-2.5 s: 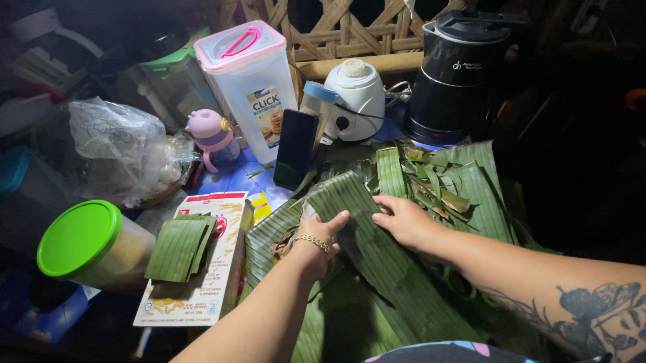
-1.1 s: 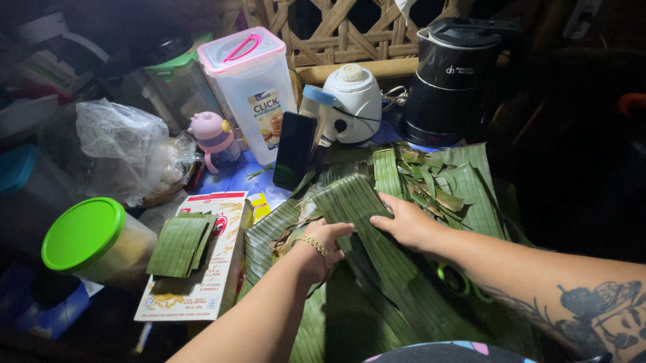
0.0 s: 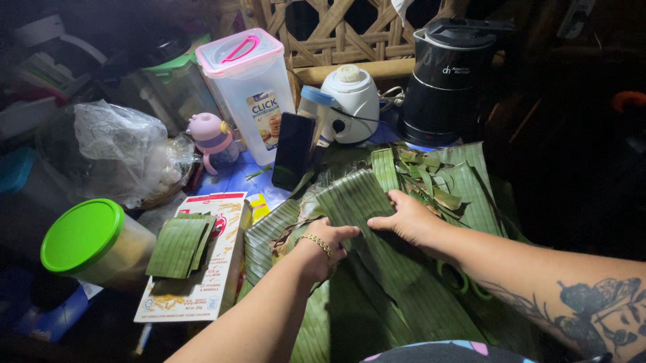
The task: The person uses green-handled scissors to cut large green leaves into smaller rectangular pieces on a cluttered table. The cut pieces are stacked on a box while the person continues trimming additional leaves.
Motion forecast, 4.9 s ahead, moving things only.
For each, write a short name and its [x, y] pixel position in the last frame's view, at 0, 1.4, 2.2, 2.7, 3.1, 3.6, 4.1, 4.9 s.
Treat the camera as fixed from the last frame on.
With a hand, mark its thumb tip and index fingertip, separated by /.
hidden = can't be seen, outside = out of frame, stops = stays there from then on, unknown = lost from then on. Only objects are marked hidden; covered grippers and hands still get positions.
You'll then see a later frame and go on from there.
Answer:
green-handled scissors: [452, 275] [452, 275] [452, 275] [452, 275] [435, 246] [439, 244] [477, 242] [539, 262]
long wide banana leaf section: [389, 254] [478, 247] [458, 230] [369, 217] [327, 237] [341, 232] [342, 228] [337, 218]
thin ragged banana leaf scrap: hidden [213, 166] [397, 170] [407, 168] [415, 167] stops
left hand: [357, 228]/[346, 225] [231, 178]/[234, 176] [409, 133]/[392, 125] [349, 224]/[354, 206] [312, 248]/[312, 225] [336, 249]/[321, 221] [327, 228]/[323, 219] [310, 199]/[314, 189]
right hand: [369, 223]/[379, 199] [489, 190]/[499, 190] [462, 169]/[476, 169] [400, 180]/[396, 182] [436, 249]/[437, 232] [454, 274]/[447, 238] [496, 249]/[473, 236] [498, 253]/[478, 258]

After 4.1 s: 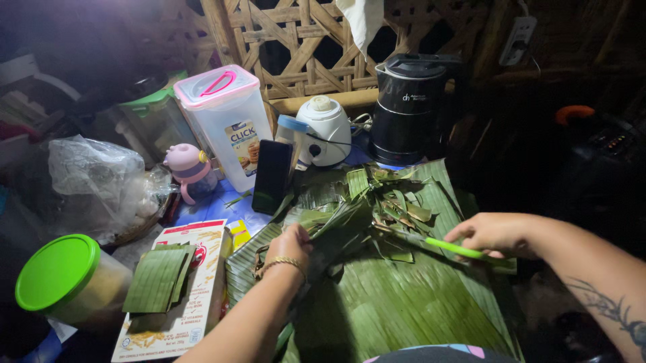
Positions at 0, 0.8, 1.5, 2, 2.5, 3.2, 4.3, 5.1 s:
green-handled scissors: [434, 244] [462, 250] [480, 221] [478, 223] [466, 236] [394, 281] [370, 279] [372, 233]
long wide banana leaf section: [323, 247] [329, 238] [360, 232] [368, 231] [349, 237] [320, 263] [311, 264] [313, 264]
left hand: [308, 248]/[304, 239] [291, 220]/[294, 211] [332, 229]/[337, 218] [336, 231]/[341, 222] [326, 236]/[326, 229] [303, 246]/[299, 243] [302, 256]/[298, 255] [298, 272]/[289, 255]
right hand: [464, 256]/[445, 246] [462, 257]/[448, 265] [456, 236]/[448, 248] [453, 241]/[449, 251] [448, 253]/[443, 259] [389, 285]/[393, 294] [378, 288]/[375, 289] [372, 238]/[375, 241]

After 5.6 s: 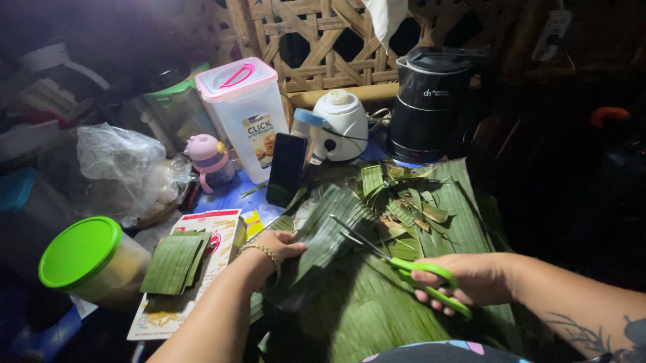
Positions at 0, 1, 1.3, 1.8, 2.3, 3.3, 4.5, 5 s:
green-handled scissors: [400, 266] [378, 254] [375, 221] [366, 217] [412, 216] [414, 240] [403, 249] [414, 256]
long wide banana leaf section: [318, 247] [315, 262] [327, 264] [281, 271] stops
rectangular banana leaf strip: hidden hidden hidden [343, 267] [328, 210] [361, 202] [342, 215] [349, 222]
left hand: [304, 250]/[296, 240] [318, 257]/[307, 247] [341, 255]/[331, 242] [348, 249]/[343, 219] [299, 214]/[296, 215] [345, 214]/[336, 211] [326, 225]/[320, 217] [339, 240]/[320, 225]
right hand: [413, 274]/[415, 283] [382, 270]/[379, 267] [369, 247]/[374, 232] [367, 241]/[366, 224] [408, 228]/[412, 235] [411, 249]/[415, 259] [402, 264]/[404, 269] [412, 271]/[416, 277]

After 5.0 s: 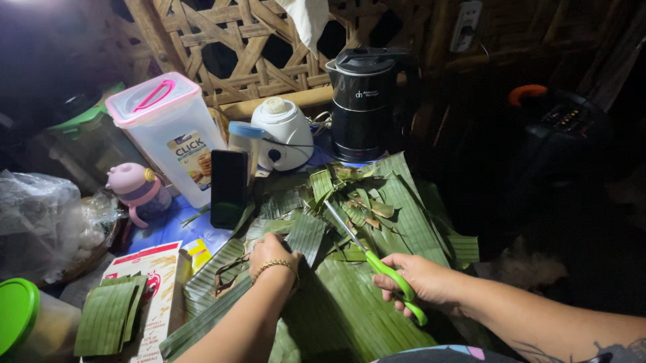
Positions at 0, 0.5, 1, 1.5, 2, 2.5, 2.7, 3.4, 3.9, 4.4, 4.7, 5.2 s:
green-handled scissors: [372, 261] [370, 270] [354, 255] [244, 294] [284, 275] [389, 269] [400, 279] [403, 267] [391, 253] [388, 250] [391, 253] [388, 248]
long wide banana leaf section: [224, 308] [224, 308] [224, 308] [224, 308] [224, 308] [295, 253] [305, 253] [302, 256] [322, 241] [326, 241] [328, 239] [278, 299]
rectangular banana leaf strip: [306, 235] [305, 238] [270, 224] [118, 278] [107, 312] stops
left hand: [300, 255]/[278, 242] [305, 262]/[282, 242] [278, 244]/[264, 238] [119, 293]/[92, 281] [190, 272]/[180, 252] [313, 261]/[289, 240] [314, 263]/[290, 238] [283, 235]/[280, 228] [308, 234]/[305, 227] [312, 234]/[309, 228] [313, 235]/[309, 232] [253, 208]/[243, 183]
right hand: [372, 277]/[378, 281] [371, 289]/[376, 290] [355, 274]/[357, 275] [247, 313]/[259, 312] [285, 293]/[292, 293] [397, 278]/[397, 288] [410, 288]/[409, 298] [413, 275]/[412, 286] [395, 261]/[394, 270] [392, 260]/[394, 268] [398, 275]/[392, 268] [390, 265]/[393, 269]

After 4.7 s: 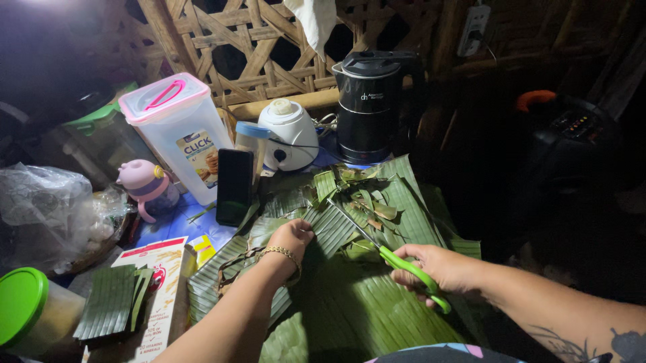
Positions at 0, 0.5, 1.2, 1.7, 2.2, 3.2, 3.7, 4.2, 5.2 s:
green-handled scissors: [388, 254] [384, 249] [374, 263] [380, 275] [377, 250] [377, 248] [376, 245] [357, 280] [326, 275]
long wide banana leaf section: [321, 237] [269, 289] stops
rectangular banana leaf strip: hidden [288, 238] [272, 245] [287, 225] [281, 229] [281, 233] [278, 235] [265, 236] [271, 250]
left hand: [312, 235]/[308, 231] [253, 206]/[244, 181] [250, 251]/[244, 237] [266, 240]/[260, 223] [263, 242]/[257, 227] [263, 247]/[258, 232] [260, 249]/[256, 234] [251, 252]/[244, 236] [261, 266]/[255, 250]
right hand: [393, 276]/[389, 269] [386, 266]/[389, 270] [385, 270]/[378, 283] [393, 273]/[384, 297] [375, 245]/[380, 268] [378, 253]/[383, 266] [376, 255]/[380, 264] [366, 277]/[369, 303] [322, 265]/[335, 296]

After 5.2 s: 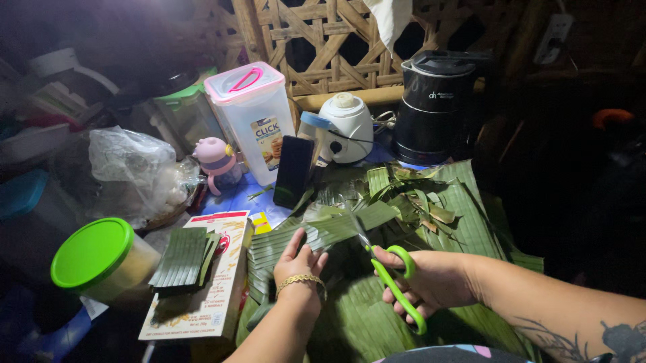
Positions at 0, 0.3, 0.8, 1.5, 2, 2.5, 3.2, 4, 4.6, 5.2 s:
green-handled scissors: [378, 260] [373, 256] [379, 273] [378, 265] [382, 262] [405, 250] [425, 244] [419, 257] [332, 255] [321, 247]
rectangular banana leaf strip: [318, 233] [316, 235] [283, 238] [340, 223] [341, 223] [322, 231] [359, 225] [357, 211] [209, 229] [178, 252]
left hand: [308, 247]/[302, 231] [305, 249]/[299, 234] [288, 247]/[266, 232] [330, 234]/[316, 215] [333, 235]/[319, 220] [317, 241]/[292, 229] [354, 238]/[331, 230] [352, 228]/[342, 226] [207, 246]/[190, 252] [222, 234]/[197, 223]
right hand: [377, 250]/[383, 283] [374, 262]/[383, 281] [383, 269]/[390, 299] [382, 265]/[387, 300] [381, 273]/[388, 284] [407, 265]/[405, 271] [425, 260]/[425, 265] [421, 275]/[417, 274] [337, 274]/[338, 276] [321, 262]/[323, 267]

